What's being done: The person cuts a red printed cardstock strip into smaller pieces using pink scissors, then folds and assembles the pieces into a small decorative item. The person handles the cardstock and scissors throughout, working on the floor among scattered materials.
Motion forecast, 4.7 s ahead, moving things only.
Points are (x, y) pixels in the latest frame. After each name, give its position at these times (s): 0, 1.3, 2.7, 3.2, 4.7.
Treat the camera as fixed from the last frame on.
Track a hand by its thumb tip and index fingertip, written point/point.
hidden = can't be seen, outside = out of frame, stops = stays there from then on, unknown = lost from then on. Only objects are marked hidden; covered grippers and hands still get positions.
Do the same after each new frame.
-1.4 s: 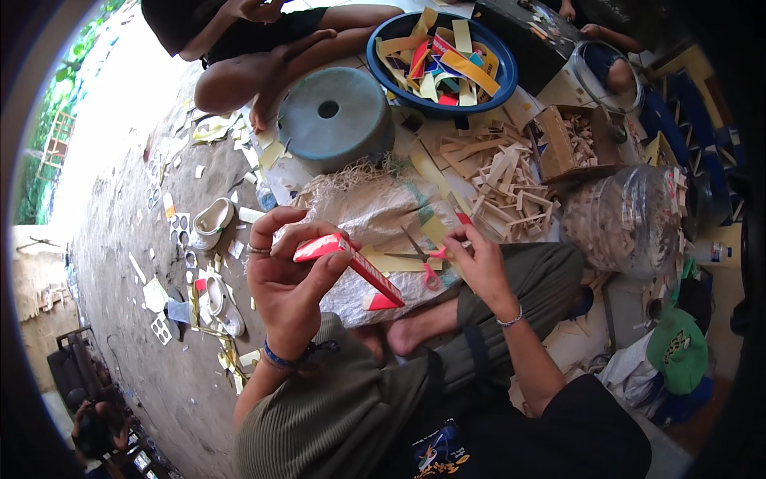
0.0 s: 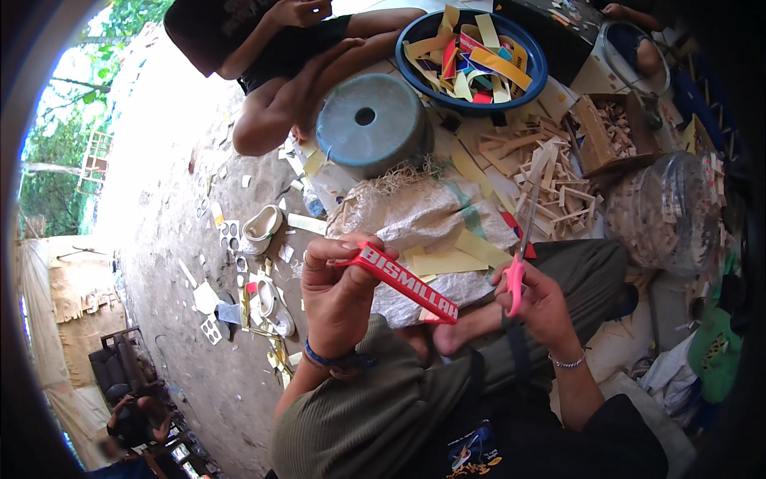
red lettered U-shaped craft piece: (405, 283) (398, 284) (396, 280) (401, 285) (360, 273)
pink-handled scissors: (521, 257) (420, 297) (493, 246) (460, 248) (479, 235)
left hand: (357, 274)/(344, 252) (383, 289)/(373, 276) (393, 292)/(375, 270) (383, 300)/(368, 271) (328, 255)/(295, 207)
right hand: (504, 301)/(500, 291) (439, 334)/(475, 296) (453, 310)/(469, 261) (425, 301)/(436, 264) (477, 245)/(488, 233)

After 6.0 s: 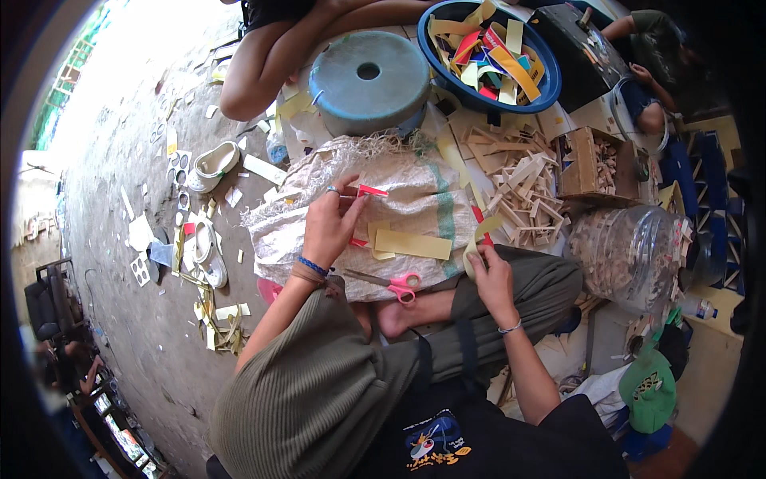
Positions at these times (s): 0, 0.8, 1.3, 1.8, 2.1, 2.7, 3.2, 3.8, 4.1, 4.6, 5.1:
red lettered U-shaped craft piece: (363, 216) (366, 197) stops
pink-handled scissors: (389, 284) (389, 284) (389, 284) (401, 284) (409, 291) (427, 272) (421, 265) stops
red strip with yellow backing: (413, 244) (416, 244) (377, 193) (351, 176) (350, 176) (403, 221) (405, 228) (403, 231) (403, 231) (399, 231) (386, 244)
left hand: (366, 199)/(357, 177) (368, 211)/(360, 179) (360, 210)/(355, 189) (355, 201)/(359, 180) (349, 195)/(352, 183) (385, 227)/(385, 207) (386, 235)/(383, 209) stops
right hand: (471, 256)/(474, 252) (432, 258)/(430, 243) (431, 256)/(438, 244) (416, 291)/(419, 278) (426, 306)/(427, 298) (422, 308)/(428, 286) (416, 303)/(418, 283) (418, 304)/(422, 288) (420, 304)/(423, 291) (415, 301)/(420, 295) (417, 299)/(421, 300)

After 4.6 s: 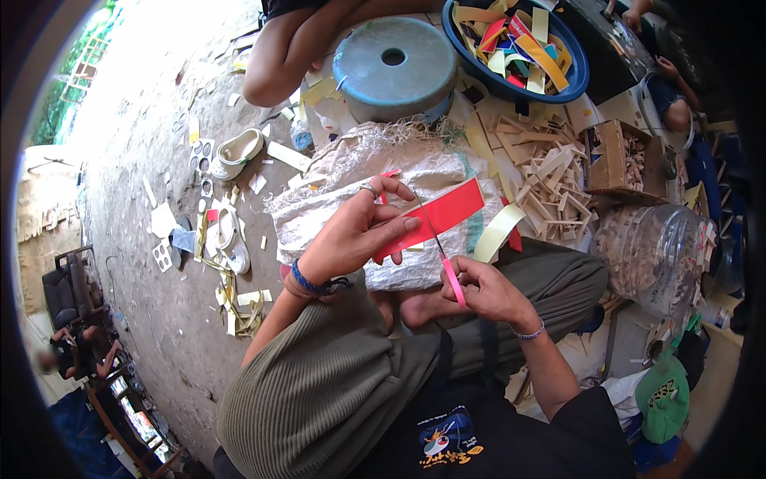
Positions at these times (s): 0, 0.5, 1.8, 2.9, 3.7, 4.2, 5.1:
pink-handled scissors: (444, 257) (443, 259) (467, 231) stops
red strip with yellow backing: (426, 219) (412, 232) (432, 202) (492, 179) hidden hidden hidden
left hand: (413, 223)/(407, 201) (412, 226)/(407, 202) (413, 258)/(401, 226) (490, 213)/(503, 169) (606, 177)/(606, 163) (577, 180)/(575, 173) (580, 177)/(576, 176)
right hand: (439, 292)/(445, 286) (441, 290)/(445, 291) (471, 203)/(468, 195) (551, 165)/(544, 136) (607, 186)/(607, 156) (597, 183)/(600, 147) (600, 179)/(591, 145)

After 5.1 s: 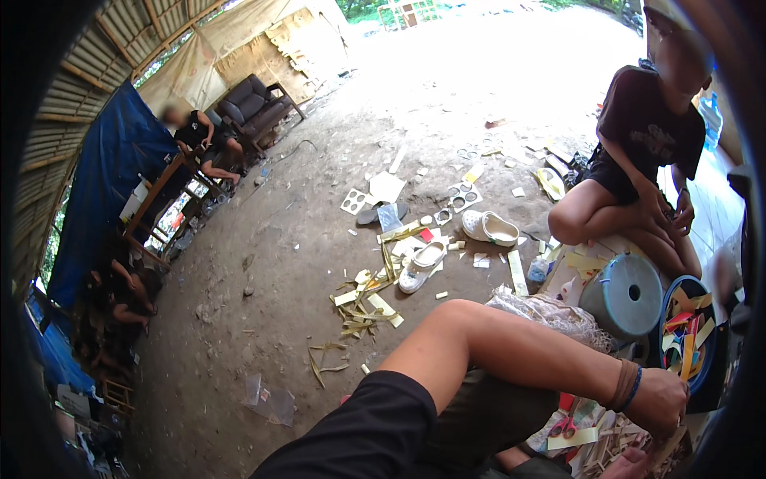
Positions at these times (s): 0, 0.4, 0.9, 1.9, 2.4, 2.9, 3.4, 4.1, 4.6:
left hand: (657, 428)/(656, 427) (654, 438)/(658, 427) (655, 436)/(660, 427) (657, 433)/(660, 424) (656, 434)/(660, 423) (656, 441)/(659, 431) (656, 428)/(674, 416) stops

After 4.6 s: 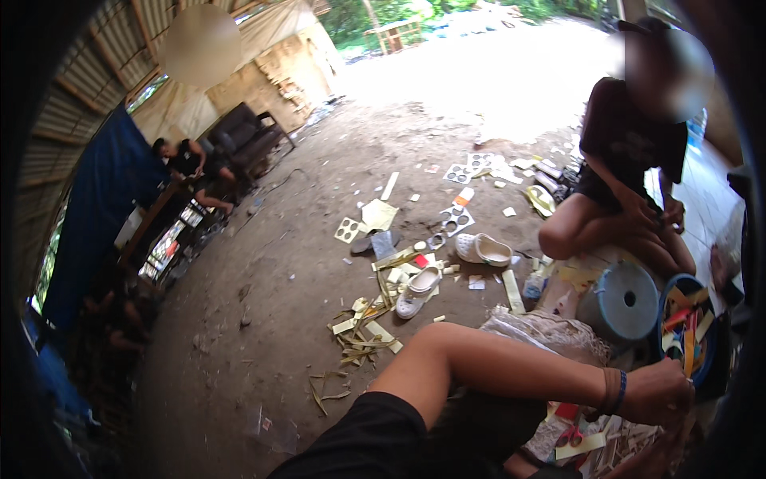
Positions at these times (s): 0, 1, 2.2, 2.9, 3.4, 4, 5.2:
red lettered U-shaped craft piece: hidden hidden (546, 379) (557, 369) (608, 388) (605, 409) (628, 380)
red strip with yellow backing: (664, 406) (663, 416) (619, 412) (603, 415) (600, 452) (615, 443) (621, 415)
left hand: (672, 419)/(674, 412) (670, 400)/(671, 394) (574, 365)/(568, 341) (569, 358)/(571, 347) (600, 409)/(627, 388) (595, 432)/(633, 404) (605, 418)/(650, 389)
right hand: (674, 424)/(684, 414) (641, 425)/(658, 424) (616, 427)/(609, 427) (599, 426)/(600, 424) (605, 456)/(619, 447) (624, 439)/(632, 414) (614, 429)/(628, 413)

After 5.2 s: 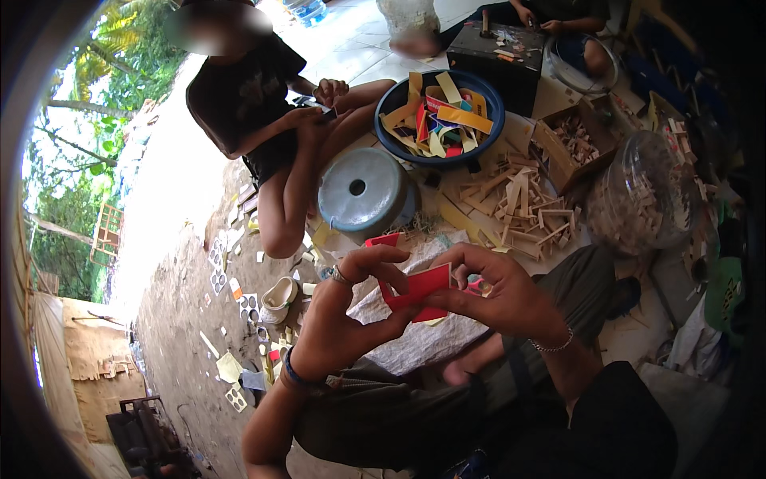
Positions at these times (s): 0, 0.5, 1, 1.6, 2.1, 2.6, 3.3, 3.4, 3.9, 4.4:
red lettered U-shaped craft piece: (388, 266) (374, 221) (377, 303) (401, 392) (414, 365) (403, 363) (418, 370) (421, 371) (412, 379) (407, 375)
red strip with yellow backing: (420, 293) (446, 287) (456, 280) (421, 306) (419, 278) (418, 273) (451, 264) (440, 283) (418, 287) (421, 282)
left hand: (412, 316)/(401, 250) (383, 344)/(364, 225) (400, 355)/(385, 248) (417, 339)/(424, 294) (415, 308)/(416, 269) (411, 310)/(416, 265) (417, 341)/(409, 278) (419, 339)/(408, 277) (417, 324)/(423, 289) (417, 320)/(427, 289)
right hand: (436, 304)/(432, 274) (443, 310)/(447, 288) (456, 286)/(453, 310) (455, 326)/(446, 334) (454, 308)/(456, 256) (448, 295)/(439, 258) (469, 285)/(471, 258) (464, 296)/(467, 269) (453, 305)/(449, 278) (453, 303)/(452, 273)

